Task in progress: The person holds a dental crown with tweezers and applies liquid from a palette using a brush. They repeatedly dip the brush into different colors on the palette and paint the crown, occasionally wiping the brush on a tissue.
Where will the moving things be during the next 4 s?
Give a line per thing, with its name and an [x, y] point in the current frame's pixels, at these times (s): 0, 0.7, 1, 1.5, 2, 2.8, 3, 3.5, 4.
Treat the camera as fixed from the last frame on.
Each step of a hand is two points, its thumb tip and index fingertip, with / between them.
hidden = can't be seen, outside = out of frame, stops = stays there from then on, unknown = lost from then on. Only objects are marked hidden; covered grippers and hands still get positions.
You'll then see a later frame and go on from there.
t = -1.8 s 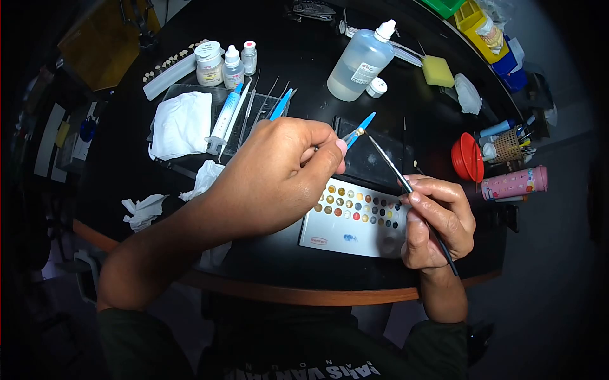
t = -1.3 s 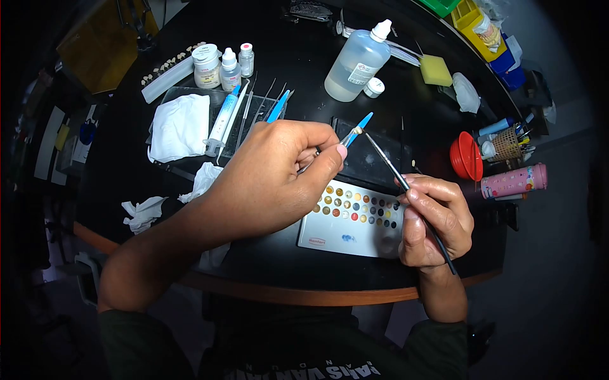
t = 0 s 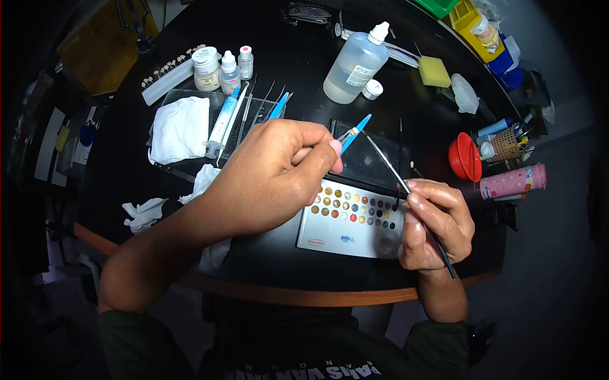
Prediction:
metal tweezers: [340, 140] [342, 140] [341, 141] [347, 177] [348, 179] [348, 180] [346, 180] [346, 182] [345, 175]
ivory dental crown: [354, 131] [355, 131] [354, 131] [362, 174] [360, 178] [361, 179] [360, 179] [360, 182] [359, 174]
dark brush with silver ferrule: [409, 194] [406, 193] [406, 196] [446, 180] [430, 170] [429, 167] [432, 166] [423, 167] [443, 159]
left hand: [337, 148]/[334, 176] [335, 154]/[333, 176] [336, 153]/[332, 176] [338, 180]/[320, 199] [334, 184]/[315, 200] [339, 184]/[317, 203] [340, 179]/[311, 206] [341, 178]/[312, 212] [339, 170]/[310, 206]
right hand: [407, 210]/[407, 196] [404, 208]/[402, 194] [407, 211]/[405, 197] [478, 173]/[451, 172] [456, 154]/[429, 165] [459, 151]/[430, 166] [466, 149]/[437, 162] [455, 150]/[425, 164] [472, 152]/[443, 152]

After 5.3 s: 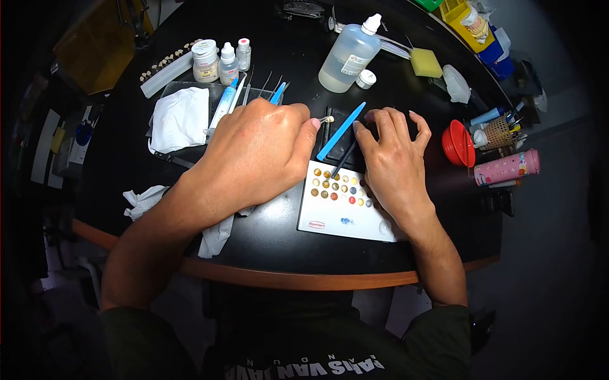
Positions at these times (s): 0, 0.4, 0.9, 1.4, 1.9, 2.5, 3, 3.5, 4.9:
metal tweezers: [319, 121] [318, 124] [317, 124] [322, 131] [321, 139] [321, 143] [321, 152] [326, 141] [339, 154]
ivory dental crown: [329, 119] [327, 121] [327, 122] [333, 129] [334, 139] [333, 144] [335, 151] [339, 140] [354, 151]
thin black detail brush: [394, 144] [394, 144] [394, 144] [397, 153] [428, 165] [421, 181] [422, 187] [489, 166] [454, 226]
white color palette: [350, 203] [350, 203] [350, 203] [350, 203] [350, 203] [355, 204] [356, 213] [358, 221] [358, 221]
left hand: [309, 122]/[292, 139] [307, 125]/[289, 142] [308, 126]/[290, 143] [312, 133]/[290, 159] [318, 138]/[294, 163] [319, 142]/[293, 165] [319, 148]/[292, 174] [320, 140]/[294, 164] [330, 157]/[312, 170]
right hand: [368, 142]/[361, 127] [371, 142]/[359, 129] [418, 149]/[407, 137] [408, 155]/[396, 149] [427, 168]/[426, 164] [418, 181]/[419, 176] [419, 189]/[420, 184] [479, 165]/[481, 154] [441, 218]/[446, 218]

